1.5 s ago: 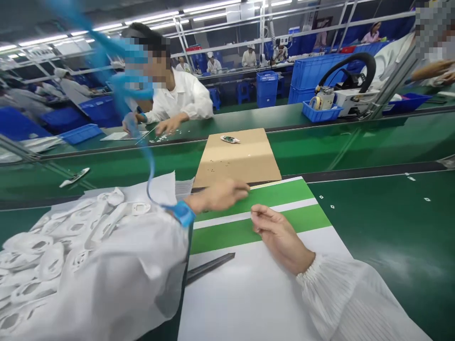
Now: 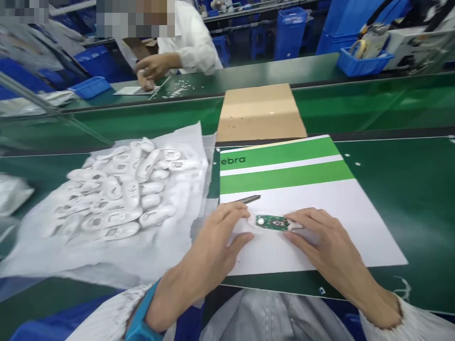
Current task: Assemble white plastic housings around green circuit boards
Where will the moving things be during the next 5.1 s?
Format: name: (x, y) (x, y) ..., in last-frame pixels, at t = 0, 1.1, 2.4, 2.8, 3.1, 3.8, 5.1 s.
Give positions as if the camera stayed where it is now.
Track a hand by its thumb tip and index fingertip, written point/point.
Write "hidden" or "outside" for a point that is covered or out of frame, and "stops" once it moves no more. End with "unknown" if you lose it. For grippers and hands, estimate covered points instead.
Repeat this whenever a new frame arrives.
white housing base with green circuit board: (273, 224) (285, 228) (314, 228) (307, 234) (295, 233) (292, 250) (297, 240)
white plastic housing cover: hidden (253, 195) (288, 226) (283, 223) (282, 226) (287, 227) (281, 220)
left hand: (245, 228)/(248, 214) (249, 187)/(253, 191) (284, 230)/(291, 227) (286, 225)/(287, 218) (296, 235)/(296, 218) (297, 234)/(294, 219) (279, 226)/(279, 215)
right hand: (288, 231)/(284, 220) (296, 235)/(295, 223) (304, 230)/(296, 226) (286, 226)/(282, 213) (288, 228)/(283, 214) (293, 229)/(284, 212) (304, 224)/(291, 217)

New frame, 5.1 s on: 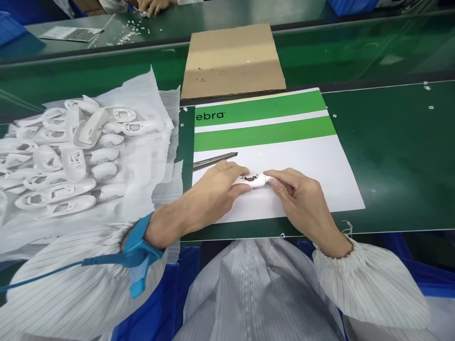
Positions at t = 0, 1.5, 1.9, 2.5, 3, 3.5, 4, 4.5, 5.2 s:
white housing base with green circuit board: (252, 183) (233, 182) (240, 179) (237, 179) (235, 178) (243, 187) (243, 192) (244, 189) (256, 203)
white plastic housing cover: (252, 179) (232, 180) (240, 177) (237, 176) (234, 174) (242, 185) (243, 190) (244, 187) (256, 200)
left hand: (249, 185)/(251, 175) (230, 186)/(233, 174) (244, 181)/(246, 172) (243, 195)/(242, 193) (229, 184)/(235, 180) (240, 191)/(242, 182) (241, 188)/(245, 184) (251, 164)/(248, 171) (254, 211)/(258, 193)
right hand: (273, 179)/(263, 175) (239, 182)/(239, 170) (222, 136)/(225, 149) (221, 169)/(227, 183) (247, 169)/(240, 166) (250, 188)/(246, 178) (255, 181)/(248, 189) (248, 190)/(242, 181) (269, 196)/(264, 189)

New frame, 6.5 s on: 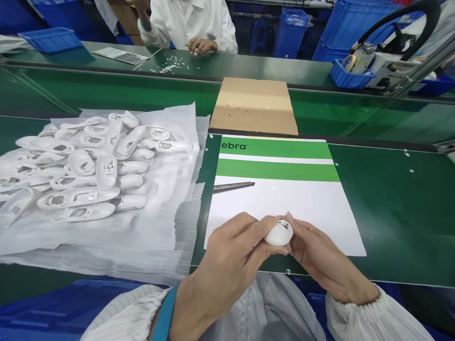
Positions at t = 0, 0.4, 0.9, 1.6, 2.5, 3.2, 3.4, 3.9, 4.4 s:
white housing base with green circuit board: (279, 235) (269, 215) (276, 221) (274, 212) (272, 204) (268, 201) (271, 208) (280, 212) (280, 200)
white plastic housing cover: (279, 232) (268, 213) (276, 218) (274, 209) (272, 201) (268, 198) (271, 205) (280, 210) (280, 198)
left hand: (283, 245)/(285, 225) (254, 222)/(257, 205) (268, 229)/(263, 222) (283, 188)/(280, 184) (267, 209)/(273, 198) (268, 206)/(268, 191) (277, 213)/(272, 198) (281, 213)/(289, 201) (283, 187)/(281, 180)
right hand: (292, 213)/(271, 225) (281, 214)/(280, 204) (285, 221)/(283, 211) (278, 215)/(276, 203) (285, 206)/(278, 196) (287, 203)/(279, 199) (289, 206)/(278, 202) (291, 205)/(279, 195) (276, 212)/(273, 200)

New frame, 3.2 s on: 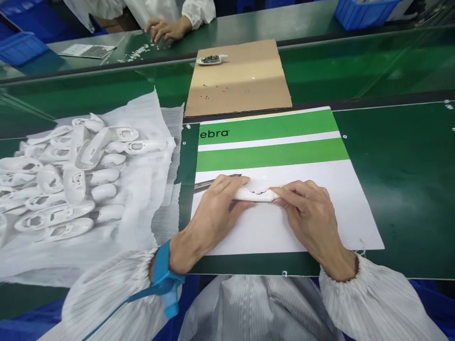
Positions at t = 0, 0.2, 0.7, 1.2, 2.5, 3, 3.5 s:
white housing base with green circuit board: (256, 196) (244, 210) (241, 218) (254, 190) (249, 208) hidden (306, 175)
white plastic housing cover: (256, 193) (243, 206) (240, 215) (253, 187) (248, 205) hidden (307, 172)
left hand: (256, 203)/(254, 185) (262, 215)/(253, 197) (263, 217)/(270, 203) (269, 180)/(268, 170) (303, 214)/(302, 191) (303, 198)/(306, 186) (230, 132)/(234, 132)
right hand: (279, 196)/(271, 192) (283, 199)/(270, 195) (284, 198)/(268, 188) (266, 209)/(261, 196) unknown

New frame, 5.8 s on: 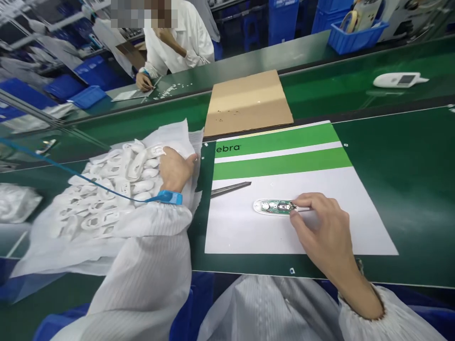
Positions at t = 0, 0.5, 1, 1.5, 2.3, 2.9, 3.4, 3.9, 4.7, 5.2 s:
white housing base with green circuit board: (275, 207) (277, 205) (296, 206) (298, 208) (284, 209) (278, 211) (275, 213) (275, 209) (278, 231) (291, 198)
white plastic housing cover: hidden (247, 176) (291, 204) (295, 206) (283, 207) (277, 209) (274, 211) (275, 207) (278, 228) (291, 195)
left hand: (195, 155)/(179, 154) (244, 181)/(244, 182) (280, 212)/(290, 202) (287, 210)/(287, 206) (289, 216)/(290, 195) (277, 214)/(278, 202) (277, 215)/(276, 216) (290, 195)/(289, 194) (296, 245)/(287, 225) (267, 211)/(261, 187)
right hand: (295, 210)/(294, 207) (295, 209)/(292, 199) (301, 208)/(293, 200) (301, 208)/(293, 202) (286, 205)/(282, 192) (287, 211)/(282, 202) (281, 215)/(281, 208) (288, 212)/(282, 212) (295, 224)/(292, 216) (310, 206)/(304, 196)

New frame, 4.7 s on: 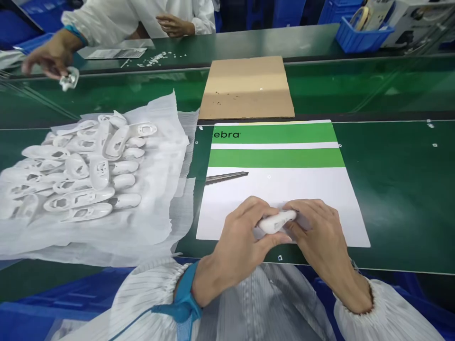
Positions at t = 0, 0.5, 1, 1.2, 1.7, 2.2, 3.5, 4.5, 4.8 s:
white housing base with green circuit board: (277, 224) (290, 193) (321, 91) (325, 82) (354, 52) stops
white plastic housing cover: (277, 221) (290, 190) (321, 88) (324, 81) (355, 47) stops
left hand: (290, 237)/(282, 218) (262, 203)/(258, 180) (240, 195)/(241, 175) (240, 194)/(241, 174) (220, 186)/(231, 173) (239, 137)/(242, 137) (249, 141)/(257, 142) (247, 144)/(253, 142) (247, 144)/(252, 142)
right hand: (287, 217)/(285, 209) (303, 201)/(298, 191) (328, 89)/(332, 87) (305, 95)/(307, 91) (267, 144)/(258, 141) (267, 143)/(260, 139) (223, 205)/(203, 174) (257, 152)/(255, 143) (257, 152)/(254, 144)

